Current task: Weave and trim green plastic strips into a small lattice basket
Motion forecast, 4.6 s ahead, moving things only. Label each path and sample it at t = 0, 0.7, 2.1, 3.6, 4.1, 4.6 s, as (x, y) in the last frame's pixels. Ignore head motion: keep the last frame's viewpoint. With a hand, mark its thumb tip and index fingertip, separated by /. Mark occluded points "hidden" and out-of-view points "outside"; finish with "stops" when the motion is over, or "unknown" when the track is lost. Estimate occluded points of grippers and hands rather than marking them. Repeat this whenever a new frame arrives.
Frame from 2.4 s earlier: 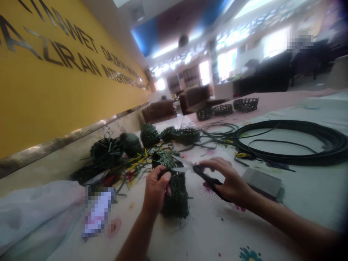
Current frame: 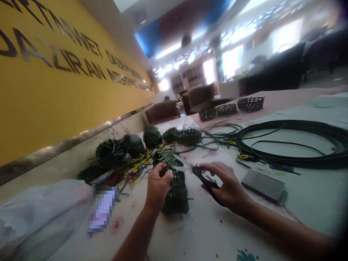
green woven lattice basket: (174, 182) (173, 183) (168, 181) (171, 185) (164, 198) (164, 206)
black-handled scissors: (197, 171) (196, 171) (199, 168) (199, 170) (194, 177) (194, 177)
left hand: (173, 171)/(170, 169) (172, 171)/(169, 173) (165, 163)/(163, 166) (171, 172)/(168, 173) (169, 181)/(167, 182) (168, 179)/(164, 180)
right hand: (203, 180)/(200, 167) (204, 180)/(200, 168) (215, 172)/(203, 161) (208, 173)/(200, 163) (203, 178)/(194, 171) (200, 187)/(195, 172)

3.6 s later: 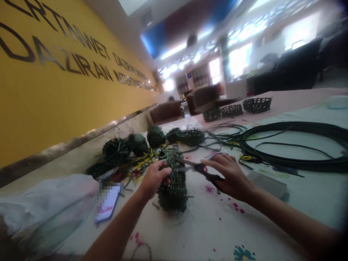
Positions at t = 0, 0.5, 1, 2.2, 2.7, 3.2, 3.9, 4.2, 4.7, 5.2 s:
green woven lattice basket: (172, 181) (166, 193) (165, 201) (162, 213) (160, 215) (157, 217) (155, 219) (154, 222) (154, 219) (163, 204)
black-handled scissors: (200, 168) (194, 176) (194, 176) (193, 181) (192, 183) (191, 186) (189, 189) (189, 191) (189, 188) (193, 178)
left hand: (172, 170)/(170, 171) (170, 178)/(168, 179) (170, 176)/(166, 177) (165, 188)/(164, 187) (166, 189)/(160, 193) (165, 194)/(162, 197) (164, 198)/(163, 198) (164, 198)/(164, 198) (165, 193)/(162, 194) (167, 178)/(163, 179)
right hand: (208, 172)/(201, 162) (204, 177)/(195, 169) (200, 185)/(195, 171) (200, 188)/(194, 174) (201, 187)/(194, 176) (202, 188)/(192, 179) (201, 190)/(191, 181) (204, 189)/(191, 183) (200, 192)/(192, 181) (200, 187)/(195, 172)

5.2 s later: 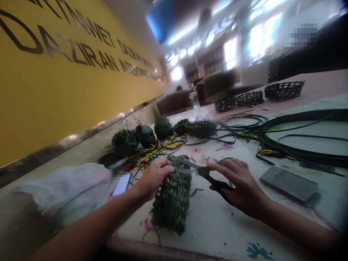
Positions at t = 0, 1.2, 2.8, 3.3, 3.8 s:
green woven lattice basket: (172, 196) (191, 176) (171, 184) (171, 183) (152, 187)
black-handled scissors: (205, 172) (217, 159) (236, 160) (232, 164) (240, 176)
left hand: (176, 170)/(171, 171) (184, 159)/(183, 159) (160, 170)/(158, 174) (160, 169)/(159, 174) (152, 187)/(153, 182)
right hand: (211, 180)/(207, 165) (225, 161)/(219, 151) (247, 157)/(239, 153) (240, 160)/(232, 162) (159, 184)/(153, 169)

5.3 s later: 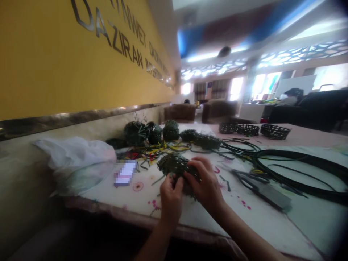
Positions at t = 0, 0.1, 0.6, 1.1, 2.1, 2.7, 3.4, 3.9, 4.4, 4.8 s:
green woven lattice basket: (178, 171) (180, 170) (184, 171) (188, 171) stops
left hand: (182, 177)/(183, 176) (184, 176)/(185, 175) (197, 178)/(196, 176) (198, 178)/(198, 175) (197, 177)/(198, 173) (200, 182)/(202, 182) (201, 180)/(198, 174) (200, 180)/(197, 176) (198, 182)/(195, 179) (200, 182)/(196, 176)
right hand: (189, 171)/(186, 165) (191, 171)/(189, 173) (202, 172)/(201, 180) (204, 178)/(205, 182) (202, 179)/(203, 183) (205, 180)/(209, 184) (208, 177)/(208, 184) (208, 177)/(208, 183) (209, 181)/(209, 186) (209, 183)/(208, 189)

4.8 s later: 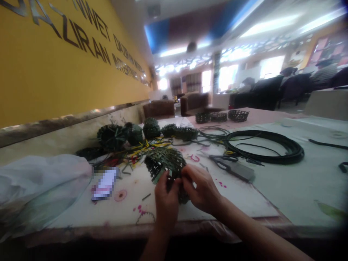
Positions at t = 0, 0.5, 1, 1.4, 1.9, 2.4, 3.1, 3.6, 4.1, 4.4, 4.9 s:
green woven lattice basket: (167, 167) (167, 169) (168, 171) (169, 170) (170, 169) (171, 171) (167, 175) (157, 175) (156, 176) (167, 167) (183, 153)
left hand: (178, 179)/(175, 173) (177, 179)/(173, 171) (175, 184)/(169, 174) (179, 183)/(173, 174) (181, 184)/(176, 175) (185, 185)/(182, 179) (183, 187)/(178, 177) (159, 180)/(154, 172) (152, 170)/(152, 164) (165, 157)/(164, 154) (179, 150)/(180, 150)
right hand: (186, 178)/(186, 184) (185, 179)/(184, 182) (185, 184)/(184, 187) (188, 184)/(187, 187) (191, 184)/(191, 188) (192, 181)/(190, 184) (191, 181)/(188, 185) (178, 179)/(174, 180) (159, 170)/(160, 149) (171, 157)/(175, 139) (188, 147)/(195, 138)

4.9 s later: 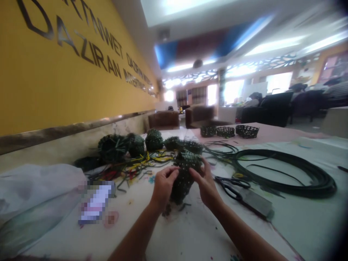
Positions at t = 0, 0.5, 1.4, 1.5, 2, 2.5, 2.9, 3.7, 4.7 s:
green woven lattice basket: (185, 174) (180, 171) (162, 175) (161, 175) (170, 172) (176, 172) (176, 173) (170, 177) (176, 178)
left hand: (180, 170)/(181, 169) (175, 168)/(175, 175) (172, 185)/(170, 180) (172, 186)/(171, 181) (167, 175)/(169, 175) (172, 175)/(175, 173) (175, 177)/(178, 173) (181, 185)/(181, 185) (179, 184)/(180, 185)
right hand: (191, 167)/(199, 156) (184, 173)/(194, 164) (185, 179)/(186, 177) (185, 179)/(186, 178) (178, 181)/(185, 166) (182, 176)/(189, 162) (183, 176)/(190, 165) (180, 178)/(185, 175) (186, 174)/(186, 159)

